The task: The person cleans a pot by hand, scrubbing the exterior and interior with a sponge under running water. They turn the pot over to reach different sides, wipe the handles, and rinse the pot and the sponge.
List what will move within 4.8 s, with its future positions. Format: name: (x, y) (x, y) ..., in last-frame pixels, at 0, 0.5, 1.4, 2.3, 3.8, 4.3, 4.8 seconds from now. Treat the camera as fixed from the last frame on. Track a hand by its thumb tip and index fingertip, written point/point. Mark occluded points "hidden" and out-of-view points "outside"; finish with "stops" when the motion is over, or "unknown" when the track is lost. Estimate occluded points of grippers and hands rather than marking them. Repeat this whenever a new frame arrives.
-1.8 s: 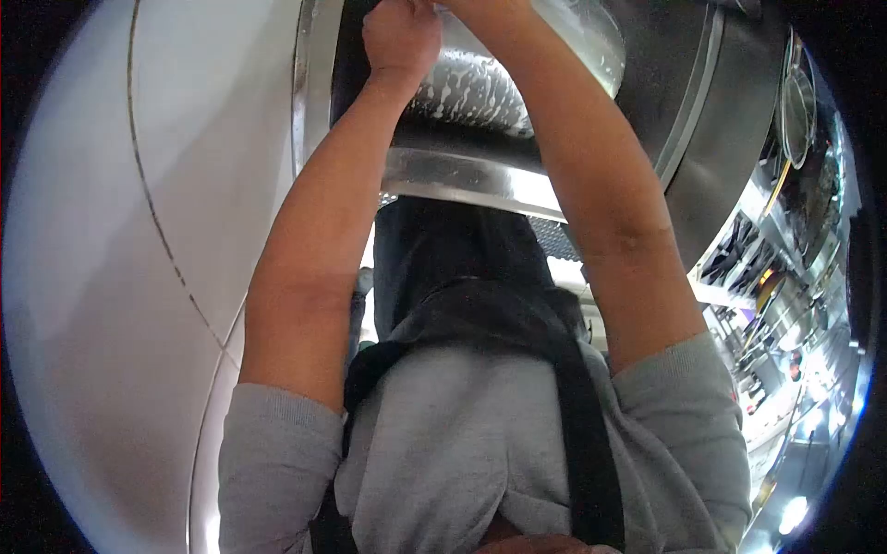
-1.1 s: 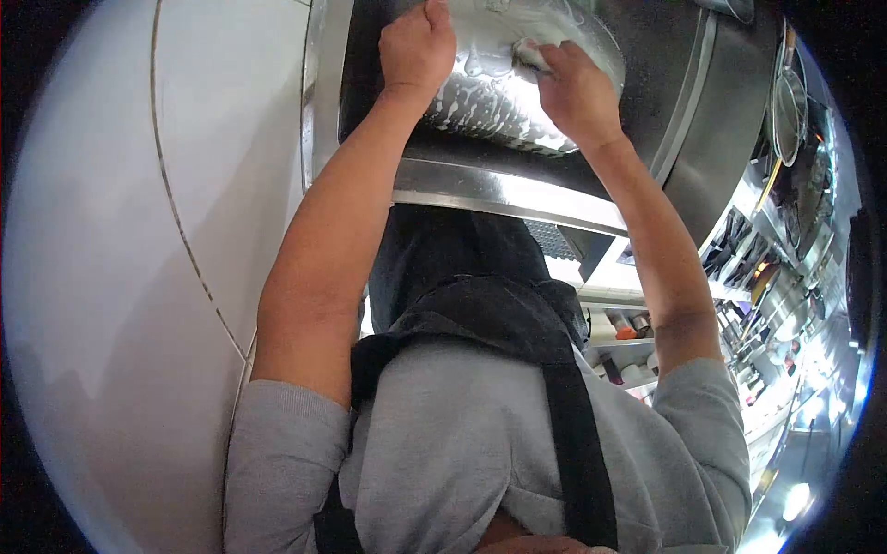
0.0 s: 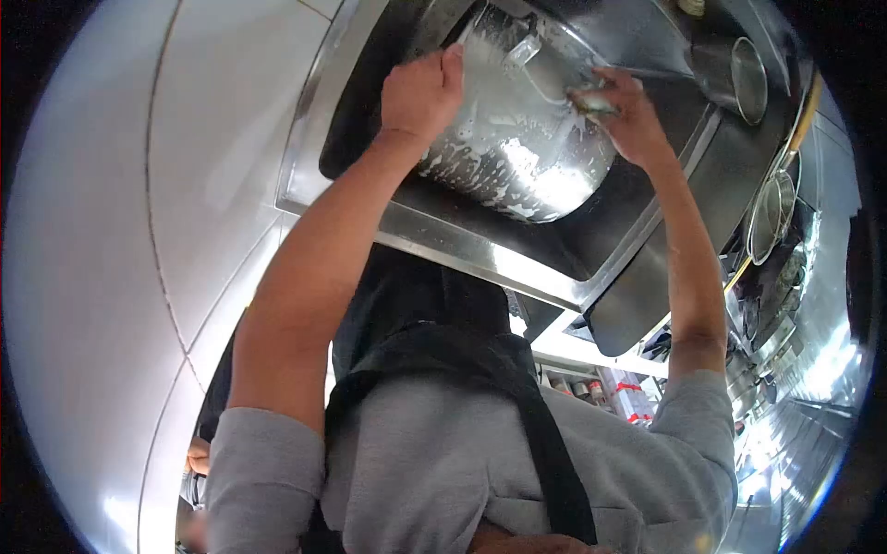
large stainless steel pot: (516, 122) (513, 119) (509, 113) (549, 132) (544, 94) (562, 112) (544, 111)
dark green scouring sponge: (590, 101) (575, 87) (548, 63) (625, 108) (555, 68) (538, 35) (520, 4)
left hand: (460, 51)/(445, 70) (456, 51)/(447, 68) (453, 54)/(445, 73) (462, 56)/(448, 69) (453, 45)/(436, 81) (466, 35)/(445, 77) (452, 47)/(434, 86)
right hand: (587, 96)/(578, 71) outside (555, 70)/(542, 41) (596, 99)/(610, 95) (538, 66)/(552, 56) (547, 41)/(558, 40) (522, 18)/outside

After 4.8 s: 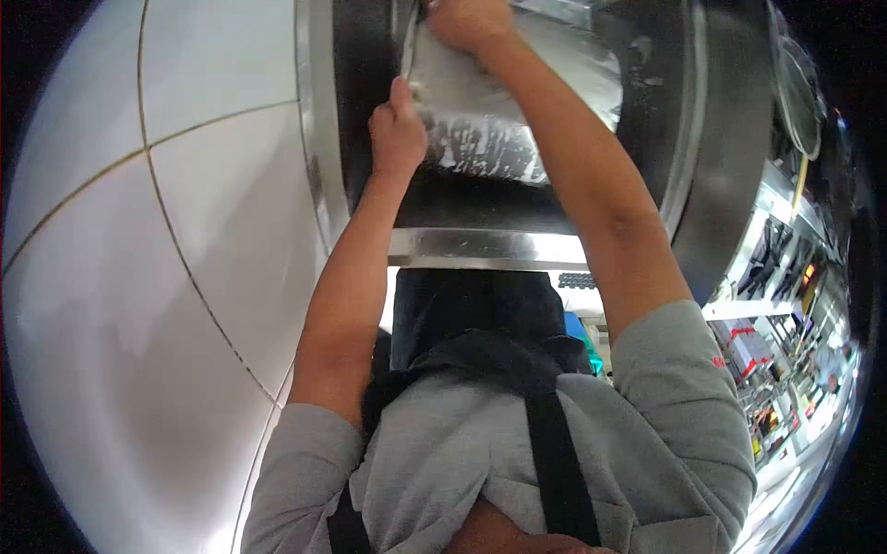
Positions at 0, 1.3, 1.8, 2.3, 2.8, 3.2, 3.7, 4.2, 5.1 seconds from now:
large stainless steel pot: (510, 94) (498, 94) (505, 100) (507, 43) (492, 51) (507, 46) (513, 44) (523, 56) (495, 38)
dark green scouring sponge: (428, 10) (429, 13) (583, 9) outside stops
left hand: (403, 77)/(415, 114) (420, 119)/(419, 148) (418, 113)/(417, 148) (403, 21)/(421, 64) (392, 20)/(401, 44) outside outside outside (443, 2)/outside
right hand: (451, 15)/outside (379, 36)/(386, 18) (594, 25)/outside outside outside outside (580, 126)/(560, 126) (560, 139)/(555, 142) (593, 36)/(595, 27)

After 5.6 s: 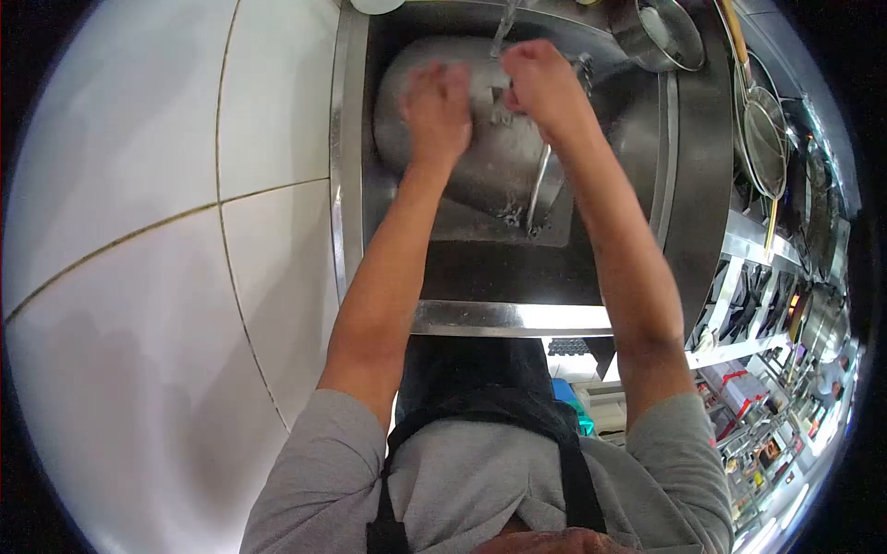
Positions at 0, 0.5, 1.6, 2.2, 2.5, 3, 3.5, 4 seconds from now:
large stainless steel pot: (478, 132) (484, 127) (495, 130) (514, 124) (502, 135) (520, 135) (535, 147) (504, 153)
left hand: (467, 78)/(452, 62) (519, 71)/(487, 51) (435, 116)/(423, 93) (453, 81)/(453, 57) (435, 110)/(430, 99) (459, 106)/(455, 82) (468, 158)/(452, 131) (425, 108)/(433, 110)
right hand: (507, 62)/(512, 57) (494, 38)/(504, 38) (465, 37)/(463, 40) (464, 19)/(461, 24) (454, 46)/(449, 49) (468, 57)/(471, 54) (475, 67)/(478, 63) (484, 35)/(460, 45)

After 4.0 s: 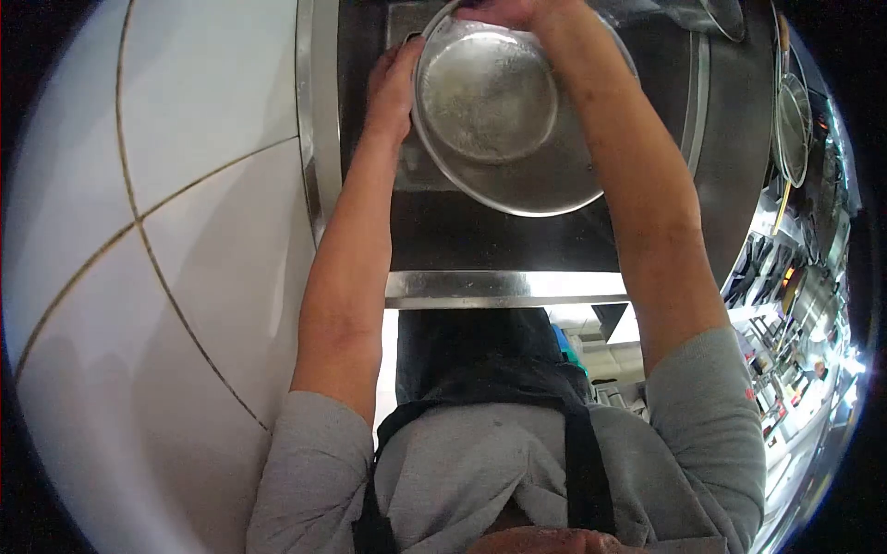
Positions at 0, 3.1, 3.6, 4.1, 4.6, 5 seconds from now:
large stainless steel pot: (520, 100) hidden (537, 133) (533, 138) (545, 155) (545, 155)
dark green scouring sponge: hidden hidden hidden hidden (627, 103) (567, 112)

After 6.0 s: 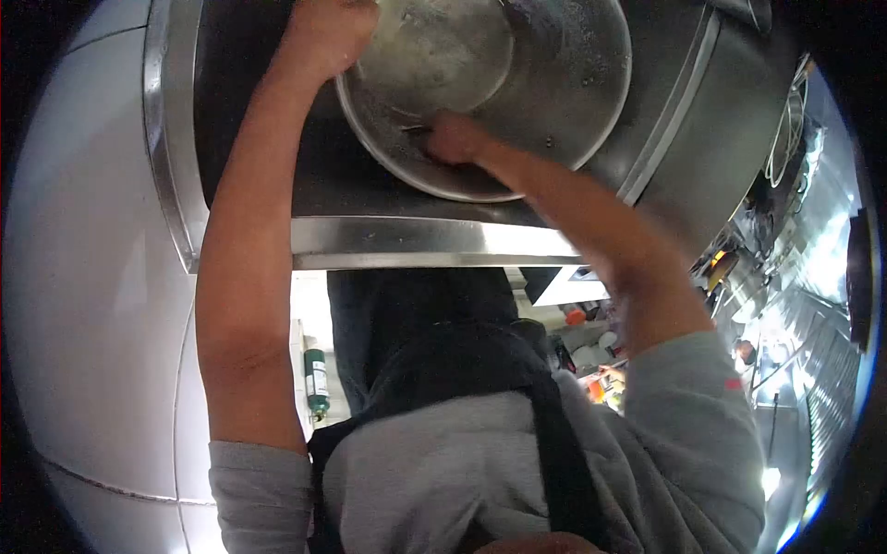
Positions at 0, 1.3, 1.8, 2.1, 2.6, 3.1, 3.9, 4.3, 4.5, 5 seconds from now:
large stainless steel pot: (478, 72) (491, 56) (499, 58) (495, 50) (489, 54) (489, 58) (494, 55) (500, 51) (494, 59) (503, 65)
dark green scouring sponge: (420, 137) (377, 103) outside outside outside outside outside (368, 19) (536, 145) (394, 139)
left hand: (366, 2)/outside outside outside (378, 86)/(360, 36) (369, 105)/(360, 53) (383, 112)/(377, 70) (384, 119)/(372, 69) (384, 97)/(365, 55) (375, 57)/(356, 28) outside
right hand: (477, 117)/(478, 110) (411, 93)/(416, 81) outside outside outside outside outside (373, 21)/(389, 6) (525, 127)/(514, 97) (395, 93)/(404, 93)

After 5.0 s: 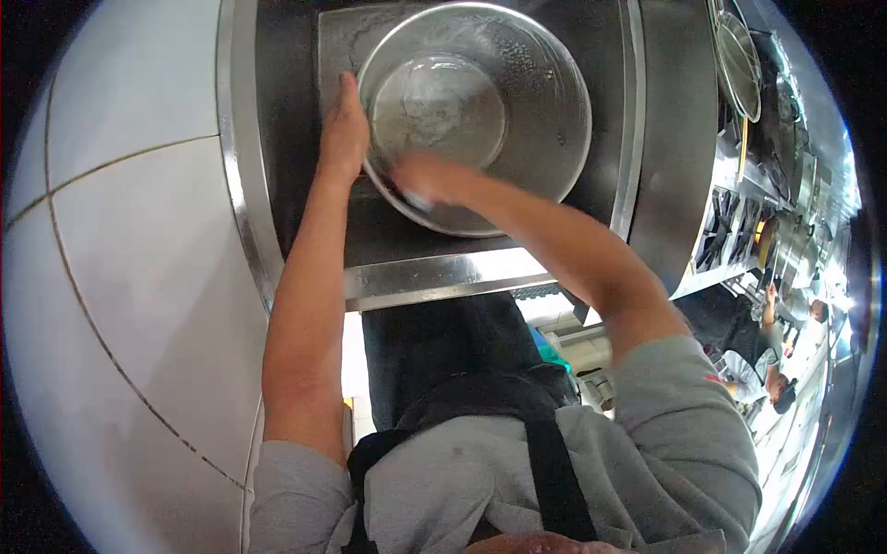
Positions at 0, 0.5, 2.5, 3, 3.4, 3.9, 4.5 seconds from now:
large stainless steel pot: (473, 119) (472, 118) (465, 105) (459, 108) (473, 111) (462, 111) (461, 90)
dark green scouring sponge: (414, 199) (426, 25) hidden (411, 186) (422, 51) (466, 168) hidden
left hand: (344, 76)/(360, 77) (365, 46)/(374, 54) (401, 47)/(388, 56) (395, 48)/(386, 51) (408, 51)/(392, 56) (388, 63)/(384, 53) (383, 62)/(381, 51)
right hand: (405, 163)/(413, 162) (406, 47)/(418, 38) (395, 98)/(398, 95) (429, 156)/(427, 149) (429, 77)/(433, 73) (456, 154)/(457, 146) (383, 96)/(388, 94)

